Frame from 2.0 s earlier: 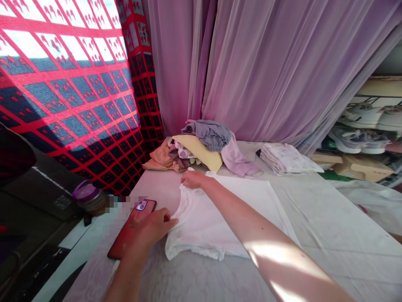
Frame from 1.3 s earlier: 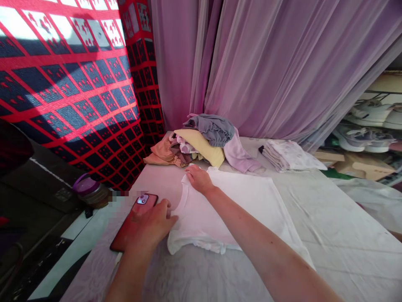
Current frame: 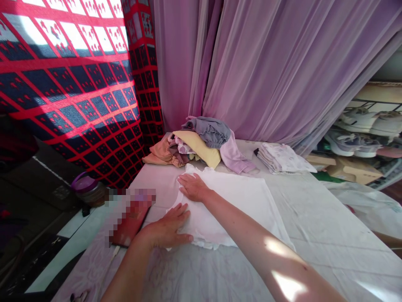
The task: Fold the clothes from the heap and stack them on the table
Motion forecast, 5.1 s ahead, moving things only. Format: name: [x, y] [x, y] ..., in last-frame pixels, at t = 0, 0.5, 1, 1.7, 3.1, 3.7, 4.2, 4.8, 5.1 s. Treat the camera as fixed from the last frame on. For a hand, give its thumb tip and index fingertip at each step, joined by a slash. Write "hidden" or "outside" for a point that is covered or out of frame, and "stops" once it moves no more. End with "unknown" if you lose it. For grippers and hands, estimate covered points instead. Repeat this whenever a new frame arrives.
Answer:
white ruffle-sleeved top: [227, 205] [226, 210] [226, 213] [228, 209] [237, 219] [235, 218] stops
left hand: [191, 238]/[191, 213] [167, 210]/[166, 210] [168, 212]/[165, 211] [174, 226]/[173, 222] [215, 256]/[209, 248] [215, 257]/[212, 259] [221, 266]/[221, 260] [218, 261]/[223, 263] [222, 268]/[222, 271]
right hand: [179, 188]/[176, 181] [182, 203]/[181, 190] [177, 219]/[175, 204] [278, 234]/[270, 227] [284, 252]/[284, 262] [292, 245]/[285, 232] [291, 268]/[284, 237] [307, 283]/[286, 244] [310, 286]/[292, 257]

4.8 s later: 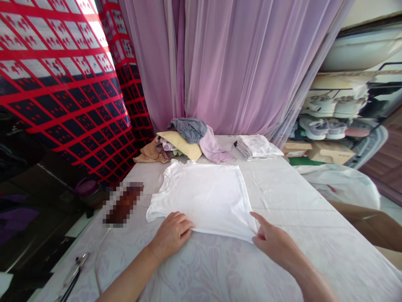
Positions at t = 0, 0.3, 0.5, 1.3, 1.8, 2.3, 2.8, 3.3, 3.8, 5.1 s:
left hand: [189, 228]/[194, 230] [191, 231]/[192, 235] [204, 228]/[204, 227] [214, 242]/[221, 222] [221, 247]/[228, 229] [255, 272]/[260, 242] [226, 224]/[230, 211] [209, 214]/[202, 198] [207, 212]/[200, 197] [183, 176]/[183, 170]
right hand: [259, 238]/[249, 213] [259, 239]/[252, 222] [243, 210]/[239, 205] [246, 201]/[250, 204] [250, 201]/[250, 202] [245, 189]/[245, 186] [230, 190]/[227, 181] [228, 194]/[234, 185] [231, 188]/[237, 180] [223, 203]/[223, 192]

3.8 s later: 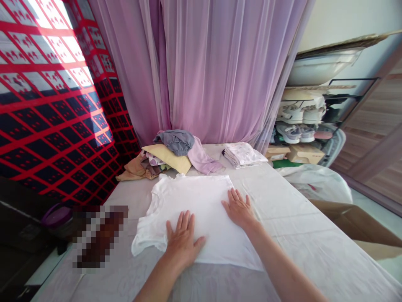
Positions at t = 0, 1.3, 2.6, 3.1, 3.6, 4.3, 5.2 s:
left hand: [201, 233]/[193, 215] [173, 192]/[172, 186] [197, 261]/[195, 254] [190, 263]/[189, 265] [202, 265]/[201, 265] [183, 253]/[183, 255] [177, 250]/[182, 248]
right hand: [224, 201]/[229, 191] [217, 219]/[215, 206] [196, 236]/[194, 219] [229, 230]/[225, 215] [228, 243]/[222, 244] [222, 262]/[222, 261] [227, 252]/[219, 254]

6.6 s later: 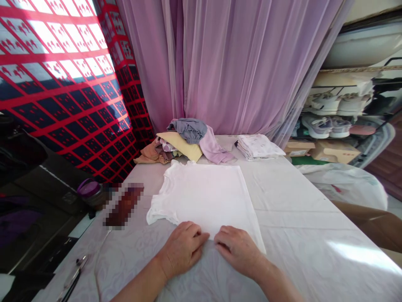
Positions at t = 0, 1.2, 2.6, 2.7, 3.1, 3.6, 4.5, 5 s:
left hand: [200, 246]/[211, 238] [200, 245]/[212, 239] [192, 235]/[191, 234] [194, 234]/[192, 236] [193, 224]/[191, 230] [189, 229]/[193, 228] [170, 224]/[180, 213] [148, 204]/[151, 205]
right hand: [220, 244]/[218, 250] [220, 235]/[223, 240] [253, 242]/[251, 247] [251, 241]/[250, 246] [250, 240]/[242, 238] [249, 235]/[243, 231] [257, 227]/[253, 225] [258, 228]/[253, 226]

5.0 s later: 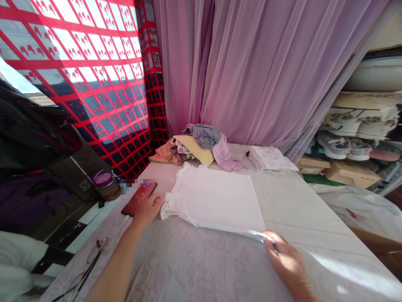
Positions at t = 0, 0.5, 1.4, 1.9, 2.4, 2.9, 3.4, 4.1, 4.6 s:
white ruffle-sleeved top: [215, 200] [216, 199] [216, 198] [216, 198] [216, 197] [216, 197] [215, 193] [213, 190] [213, 189]
left hand: [161, 200]/[163, 201] [170, 186]/[170, 199] [166, 191]/[163, 197] [165, 195]/[163, 196] [164, 199]/[167, 202] [166, 210]/[170, 207] [172, 192]/[167, 197] stops
right hand: [266, 237]/[260, 236] [265, 238]/[261, 236] [266, 238]/[262, 237] [267, 238]/[262, 237] [267, 238]/[262, 237] [266, 238]/[263, 238] [258, 217]/[259, 221] [259, 211]/[262, 216] [258, 207]/[260, 209]

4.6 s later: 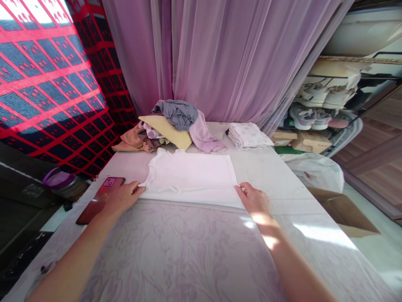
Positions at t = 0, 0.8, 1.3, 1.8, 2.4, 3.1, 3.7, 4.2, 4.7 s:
left hand: [143, 187]/[138, 193] [143, 187]/[139, 190] [137, 192]/[137, 186] [185, 216]/[189, 198] [192, 207]/[192, 194] [198, 217]/[202, 200] [195, 214]/[200, 202] [193, 211]/[192, 190] [171, 170]/[173, 165]
right hand: [236, 188]/[238, 189] [239, 184]/[240, 187] [219, 200]/[214, 195] [206, 207]/[203, 192] [218, 203]/[220, 189] [209, 214]/[204, 202] [205, 183]/[206, 185] [203, 200]/[202, 187] [229, 172]/[226, 169]

